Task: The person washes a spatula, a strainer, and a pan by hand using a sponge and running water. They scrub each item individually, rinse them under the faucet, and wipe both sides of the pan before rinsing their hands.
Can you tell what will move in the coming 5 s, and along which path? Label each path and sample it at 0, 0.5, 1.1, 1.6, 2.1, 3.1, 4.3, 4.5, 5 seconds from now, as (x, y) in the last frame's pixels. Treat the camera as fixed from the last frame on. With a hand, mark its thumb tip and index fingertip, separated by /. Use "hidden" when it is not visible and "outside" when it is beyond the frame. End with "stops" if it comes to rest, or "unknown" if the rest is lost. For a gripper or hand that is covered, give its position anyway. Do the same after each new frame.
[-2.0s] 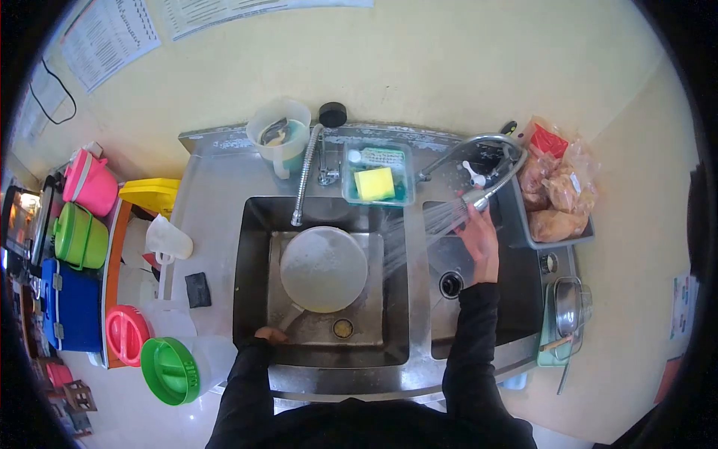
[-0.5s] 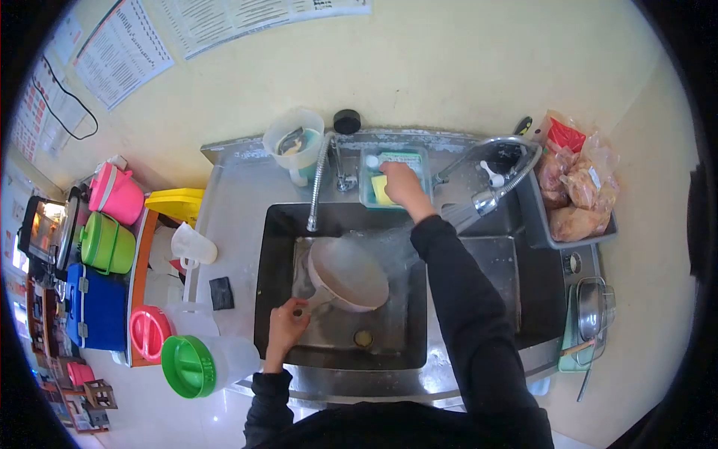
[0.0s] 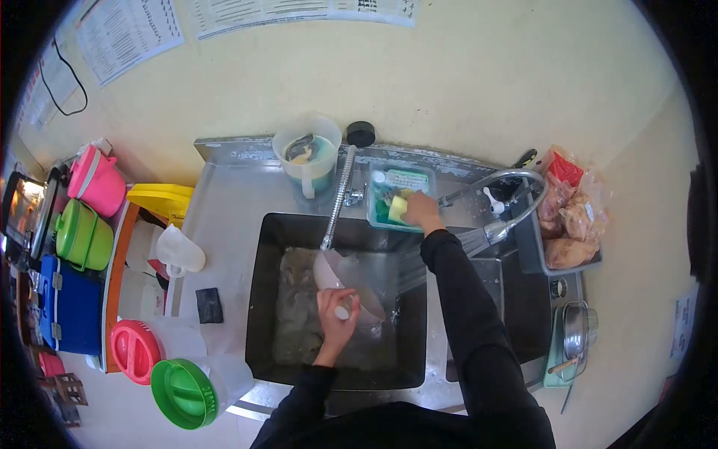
beige pan with wooden handle: (349, 286) (353, 303) (377, 332) (382, 337) (374, 320) (384, 330) (406, 330) (409, 332) (377, 293)
yellow and green sponge: (399, 209) (371, 279) (350, 267) (357, 268) (363, 328) (367, 296) (389, 262) (385, 297) (386, 334)
left hand: (356, 297)/(348, 294) (307, 280)/(317, 295) (346, 350)/(337, 356) (358, 354)/(344, 362) (303, 336)/(313, 344) (364, 323)/(357, 333) (401, 339)/(383, 340) (391, 361)/(372, 354) (404, 333)/(388, 338)
right hand: (406, 212)/(410, 199) (377, 282)/(386, 266) (342, 280)/(347, 275) (352, 273)/(358, 263) (367, 337)/(362, 328) (377, 291)/(361, 288) (398, 264)/(391, 262) (389, 274)/(379, 277) (378, 322)/(375, 327)

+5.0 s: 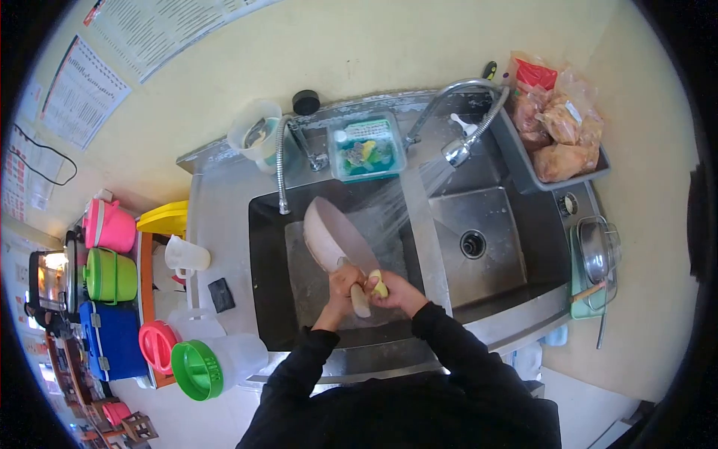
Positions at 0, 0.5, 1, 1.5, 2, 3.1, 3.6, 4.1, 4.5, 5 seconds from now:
beige pan with wooden handle: (339, 241) (357, 264) (364, 260) (362, 265) (355, 241) (361, 242) (364, 275) (374, 253) (387, 237) (382, 245)
yellow and green sponge: (378, 284) (381, 230) (380, 229) (361, 226) (351, 250) hidden (387, 247) (363, 272) (377, 251) (370, 271)
left hand: (375, 277)/(361, 285) (355, 220)/(352, 230) (369, 220)/(366, 222) (352, 226)/(354, 226) (336, 229)/(345, 232) (342, 235)/(345, 235) (358, 274)/(357, 253) (347, 250)/(349, 252) (367, 232)/(365, 237) (357, 241)/(355, 247)
right hand: (369, 273)/(365, 278) (381, 242)/(385, 224) (382, 238)/(382, 225) (370, 235)/(367, 225) (353, 259)/(352, 252) (352, 271)/(350, 264) (392, 255)/(393, 244) (361, 273)/(362, 268) (377, 245)/(379, 244) (376, 277)/(376, 271)

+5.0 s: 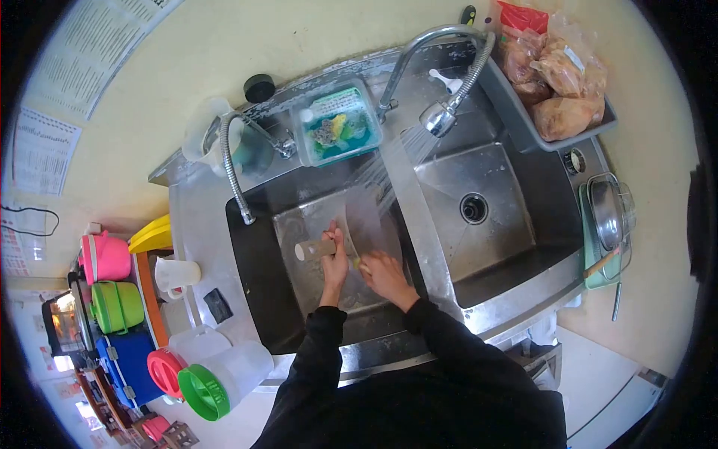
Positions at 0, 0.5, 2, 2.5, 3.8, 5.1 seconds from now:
beige pan with wooden handle: (368, 233) (367, 236) (345, 293) (295, 301) (288, 304) (283, 308)
yellow and green sponge: (359, 264) (352, 228) (331, 219) (336, 135) (299, 324) (292, 314)
left hand: (339, 233)/(338, 239) (347, 231)/(345, 238) (307, 281)/(314, 297) (257, 311)/(272, 321) (228, 328)/(249, 335) (249, 338)/(264, 336)
right hand: (365, 269)/(365, 263) (351, 230)/(351, 226) (335, 222)/(335, 219) (336, 126)/(342, 124) (303, 321)/(301, 316) (276, 284)/(269, 289)

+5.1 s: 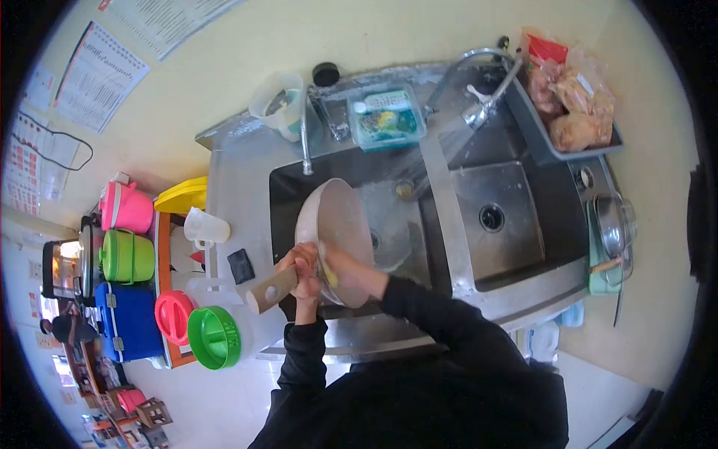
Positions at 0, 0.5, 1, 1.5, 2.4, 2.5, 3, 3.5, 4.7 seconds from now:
beige pan with wooden handle: (335, 240) (339, 231) (326, 218) (316, 221) (325, 239) (325, 243) (328, 245) (332, 240) (300, 250)
yellow and green sponge: (328, 267) (278, 254) (273, 255) (310, 288) (289, 231) (309, 192) (314, 194) (291, 258) (315, 217)
left hand: (298, 262)/(307, 270) (209, 269)/(240, 280) (195, 261)/(226, 271) (196, 264)/(229, 270) (252, 284)/(272, 290) (255, 301)/(275, 305) (274, 304)/(287, 307) (244, 294)/(267, 296) (237, 264)/(252, 283)
right hand: (319, 236)/(311, 241) (281, 249)/(278, 241) (282, 259)/(279, 254) (307, 286)/(295, 277) (286, 235)/(282, 222) (304, 197)/(308, 187) (310, 203)/(315, 196) (292, 251)/(289, 236) (327, 230)/(314, 219)

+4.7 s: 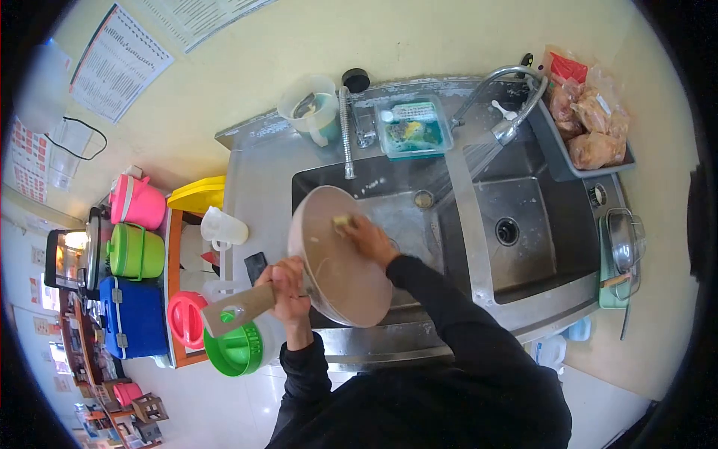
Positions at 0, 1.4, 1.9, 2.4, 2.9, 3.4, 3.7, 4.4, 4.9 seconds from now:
beige pan with wooden handle: (340, 257) (354, 250) (342, 252) (343, 255) (384, 265) (381, 239) (365, 237) (364, 244) (364, 249)
yellow and green sponge: (342, 223) (319, 226) (325, 270) (348, 295) (399, 231) (369, 253) (363, 245) (383, 225) (339, 250)
left hand: (273, 270)/(286, 290) (286, 301)/(299, 310) (264, 302)/(278, 308) (287, 261)/(295, 278) (348, 263)/(339, 261) (342, 254)/(347, 255) (313, 258)/(326, 256) (318, 267)/(328, 261) (309, 275)/(322, 270)
right hand: (353, 237)/(341, 226) (328, 236)/(331, 220) (328, 275)/(327, 258) (335, 303)/(335, 292) (397, 254)/(386, 236) (372, 261)/(370, 248) (369, 257)/(363, 245) (378, 238)/(376, 228) (353, 265)/(335, 253)

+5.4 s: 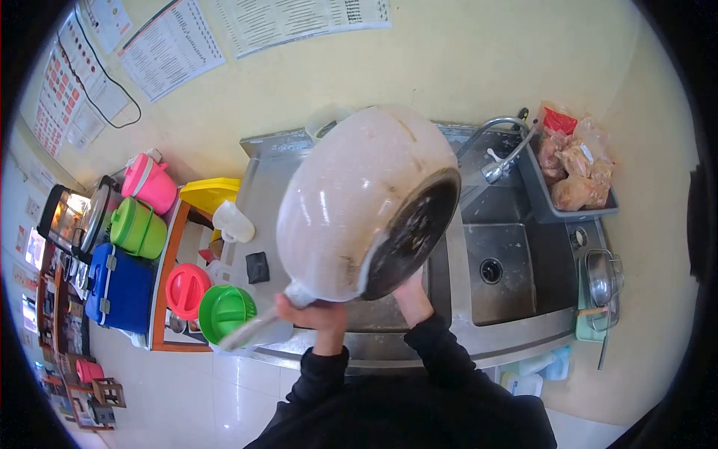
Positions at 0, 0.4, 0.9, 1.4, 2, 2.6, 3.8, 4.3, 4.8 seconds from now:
beige pan with wooden handle: (368, 204) (408, 215) (434, 254) (423, 254) (413, 275) (390, 261) (401, 268) (397, 260) (412, 241)
yellow and green sponge: (418, 235) (465, 236) (511, 236) (487, 246) (452, 264) (432, 250) (421, 170) stops
left hand: (275, 296)/(291, 260) (326, 274)/(347, 261) (342, 258)/(367, 246) (332, 271)/(361, 257) (346, 287)/(352, 291) (318, 288)/(331, 277) (365, 275)/(359, 279) (398, 247)/(381, 253) (420, 229)/(407, 233)
right hand: (408, 241)/(389, 232) (403, 256)/(384, 246) (515, 231)/(509, 223) (494, 258)/(501, 253) (460, 270)/(465, 255) (441, 250)/(443, 245) (433, 151)/(436, 146) (443, 198)/(438, 192) (432, 208)/(428, 200)

